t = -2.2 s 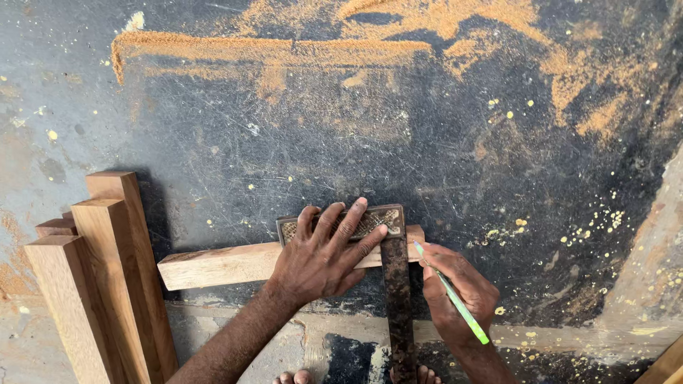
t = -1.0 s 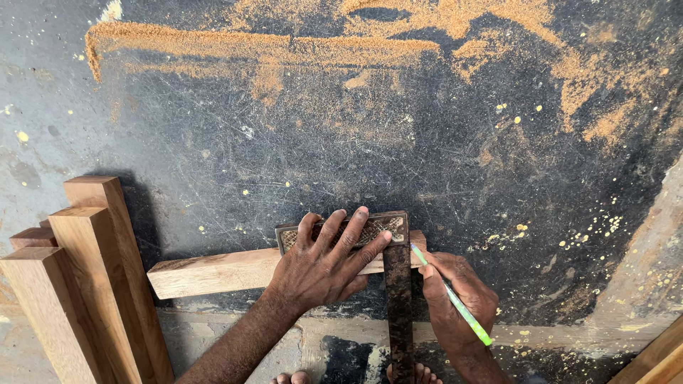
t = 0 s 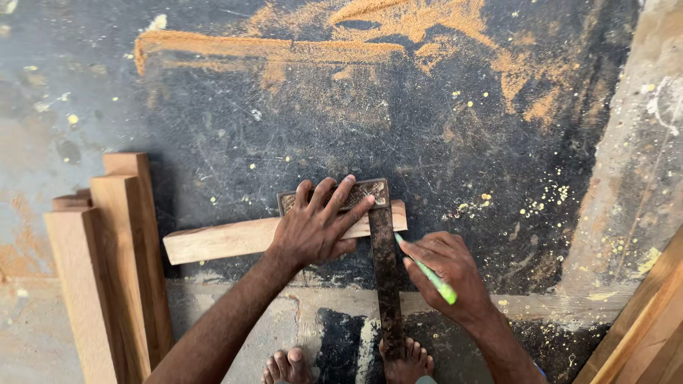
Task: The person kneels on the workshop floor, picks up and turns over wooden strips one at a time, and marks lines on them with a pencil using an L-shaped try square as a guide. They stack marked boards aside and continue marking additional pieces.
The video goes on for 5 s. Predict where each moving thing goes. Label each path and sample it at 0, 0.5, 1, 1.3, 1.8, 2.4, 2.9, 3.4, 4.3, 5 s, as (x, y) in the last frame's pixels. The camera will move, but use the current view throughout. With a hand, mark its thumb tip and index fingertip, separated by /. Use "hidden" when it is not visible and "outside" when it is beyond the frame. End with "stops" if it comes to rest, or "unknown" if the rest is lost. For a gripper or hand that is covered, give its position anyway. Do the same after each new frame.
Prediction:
metal try square: (381, 229) (273, 239) outside outside (270, 253) (399, 188) (397, 185) (397, 185) (397, 184) (359, 199)
green pen: (427, 271) (388, 210) (313, 353) (251, 295) (442, 210) (469, 219) (449, 215) (445, 215) (436, 242) (457, 232)
pale wooden strip with dark streaks: (284, 233) (321, 218) (347, 246) (331, 199) (348, 219) (303, 214) (301, 215) (302, 215) (302, 213) (299, 223)
left hand: (359, 243)/(371, 198) (226, 235)/(195, 201) outside outside (279, 328)/(275, 285) (362, 242)/(398, 227) (354, 243)/(395, 220) (353, 244)/(395, 220) (354, 243)/(396, 220) (343, 259)/(371, 240)
right hand: (413, 254)/(411, 239) (398, 232)/(406, 196) (302, 338)/(323, 301) (250, 277)/(253, 268) (437, 231)/(441, 195) (450, 227)/(441, 225) (429, 227)/(424, 220) (426, 226)/(422, 219) (426, 236)/(422, 220) (436, 232)/(428, 214)

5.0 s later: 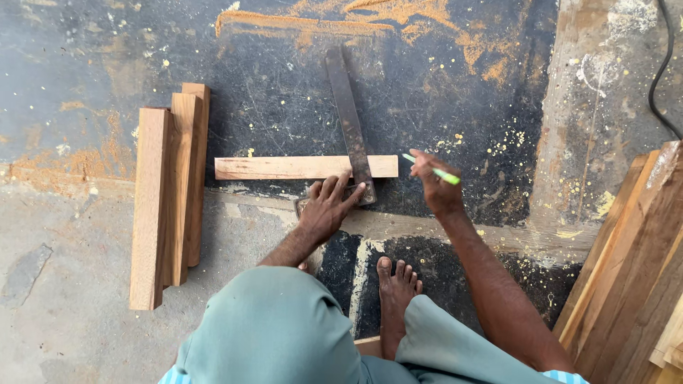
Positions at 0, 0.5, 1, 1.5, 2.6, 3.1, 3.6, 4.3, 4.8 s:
metal try square: (355, 149) (377, 139) (379, 140) (379, 129) hidden hidden hidden (292, 234) (286, 233)
green pen: (432, 169) (419, 162) (415, 162) (397, 200) (455, 246) outside (538, 278) (339, 235) (332, 231)
pale wooden strip with dark streaks: (306, 167) (308, 163) (307, 165) (297, 172) (462, 178) outside outside hidden hidden
pinkish-brown wooden strip: (147, 208) (147, 208) (147, 208) (147, 208) (147, 208) (147, 208) (147, 208) (312, 149) (315, 148)
left hand: (341, 204)/(365, 184) (353, 208)/(382, 171) (347, 209)/(382, 173) (338, 209)/(373, 177) unknown
right hand: (415, 167)/(409, 157) (405, 169)/(403, 168) (402, 170)/(401, 169) (385, 198)/(385, 187) (451, 250)/(471, 246) outside (532, 269)/(534, 261) (343, 248)/(349, 230) (342, 245)/(340, 218)

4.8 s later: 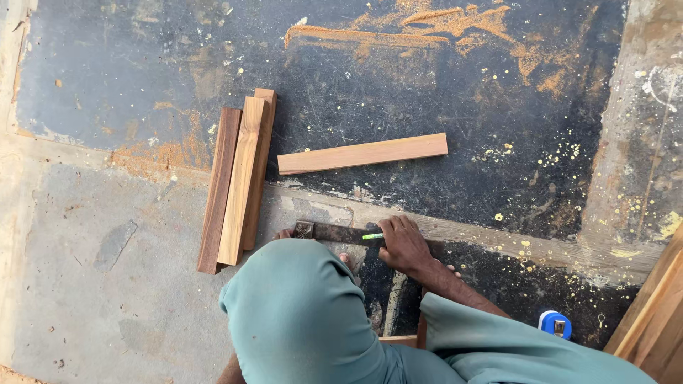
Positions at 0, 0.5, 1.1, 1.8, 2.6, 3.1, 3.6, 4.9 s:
metal try square: (331, 233) (359, 229) (417, 215) (571, 201) (400, 224) (386, 226) stops
green pen: (374, 236) (404, 256) (471, 277) (581, 279) (448, 276) outside hidden (507, 138)
pale wooden strip with dark streaks: hidden hidden hidden hidden hidden outside (537, 136) (412, 128)
pinkish-brown wooden strip: (363, 154) (360, 157) (361, 179) (357, 150) (363, 141) (362, 202) stops
left hand: (318, 258)/(308, 243) (338, 170)/(336, 147) (340, 190)/(338, 171) (354, 151)/(353, 139) (336, 155)/(334, 129) unknown
right hand: (383, 250)/(383, 223) (403, 263)/(408, 245) (449, 277)/(462, 268) (543, 266)/(554, 265) (429, 282)/(438, 273) outside (531, 183)/(553, 170) (495, 160)/(506, 125)

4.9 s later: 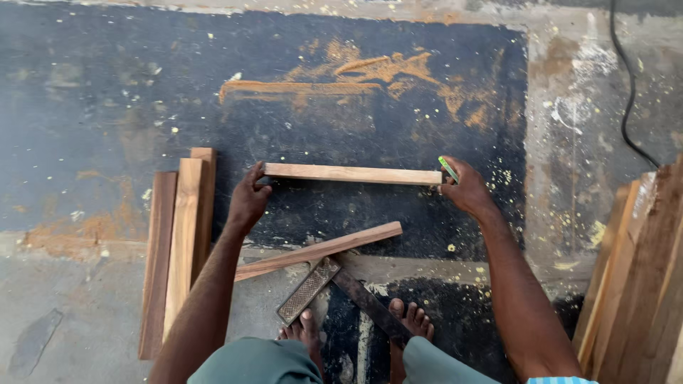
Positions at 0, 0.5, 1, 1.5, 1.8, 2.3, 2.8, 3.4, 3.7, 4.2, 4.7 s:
green pen: (448, 169) (449, 166) (461, 176) (402, 227) (427, 220) (441, 192) (443, 190) (474, 211) (434, 221) (344, 268) (418, 230)
pinkish-brown wooden strip: (315, 252) (315, 252) (315, 252) (319, 249) (326, 235) (350, 188) (345, 186) stops
golden-brown wooden strip: (184, 247) (184, 247) (184, 247) (184, 247) (184, 247) (184, 247) (184, 247) (177, 243) (181, 241) (238, 210) (341, 225)
left hand: (273, 185)/(260, 154) (262, 172)/(258, 168) (250, 187)/(247, 179) (238, 281)/(226, 248) (243, 256)/(229, 230) (271, 190)/(248, 170) (272, 188)/(258, 171) (188, 229)/(166, 216) (209, 261)/(174, 246) (260, 230)/(249, 209) (263, 203)/(238, 193)
right hand: (441, 191)/(445, 157) (433, 166)/(432, 171) (440, 181)/(444, 175) (387, 241)/(390, 213) (402, 234)/(405, 219) (419, 197)/(435, 182) (419, 196)/(431, 178) (448, 217)/(451, 206) (414, 226)/(414, 219) (325, 290)/(332, 241) (409, 239)/(413, 219)

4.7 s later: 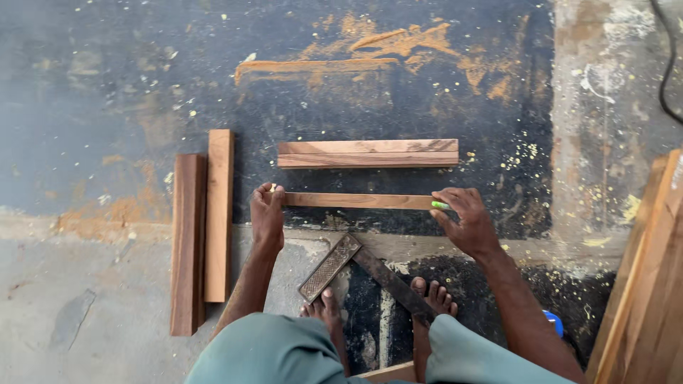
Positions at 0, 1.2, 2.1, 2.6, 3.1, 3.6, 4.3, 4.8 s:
green pen: (441, 205) (465, 183) (496, 177) (436, 200) (367, 221) (398, 212) (459, 217) (456, 203)
golden-brown wooden strip: (363, 201) (365, 177) (369, 170) stops
dark brown wooden strip: (187, 244) (187, 244) (187, 244) (173, 211) (227, 178) (276, 192) (359, 210) (366, 191)
left hand: (284, 181)/(260, 173) (292, 182)/(276, 164) (257, 185)/(226, 165) (164, 227)/(201, 206) (183, 196)/(223, 157) (181, 184)/(194, 170) (275, 193)/(268, 187) (292, 200)/(268, 183)
right hand: (431, 213)/(435, 194) (443, 185)/(455, 170) (472, 184)/(480, 171) (420, 208)/(419, 202) (357, 221)/(347, 212) (397, 193)/(377, 207) (439, 220)/(449, 200) (451, 203)/(456, 200)

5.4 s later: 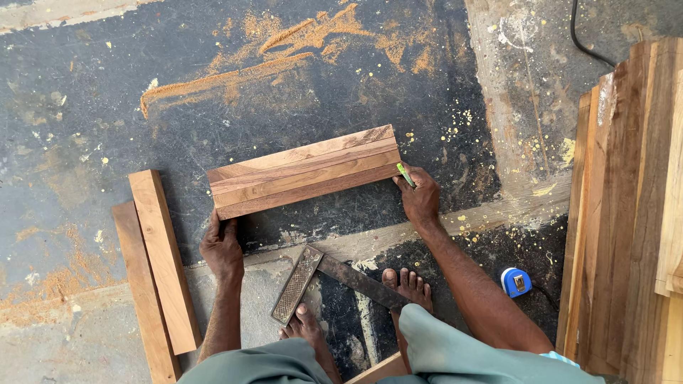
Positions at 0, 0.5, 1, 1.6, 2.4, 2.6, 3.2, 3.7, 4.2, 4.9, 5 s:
green pen: (406, 175) (432, 164) (388, 196) (386, 224) (411, 185) (412, 183) (375, 199) (340, 213) (363, 193) (426, 188) (430, 192)
light orange wooden strip: (164, 262) (164, 262) (160, 250) (286, 239) (314, 206) (314, 205) (307, 201) stops
medium brown wooden strip: (145, 294) (145, 294) (145, 294) (145, 294) (145, 294) (145, 294) (145, 294) (154, 249) (242, 220) (324, 222) (330, 221)
left hand: (233, 218)/(218, 203) (201, 231)/(170, 221) (187, 253)/(180, 248) (251, 236)/(224, 235) (239, 231)/(224, 217) (240, 227)/(229, 221) (195, 226)/(152, 216) (138, 252)/(155, 231) (105, 229)/(111, 213) (230, 246)/(220, 234) (243, 246)/(229, 235)
right hand: (397, 180)/(401, 165) (421, 172)/(423, 159) (372, 200)/(373, 192) (375, 227)/(371, 206) (395, 192)/(401, 181) (397, 192)/(404, 181) (362, 164)/(370, 156) (334, 227)/(329, 203) (356, 202)/(339, 208) (399, 205)/(401, 187) (400, 204)/(410, 183)

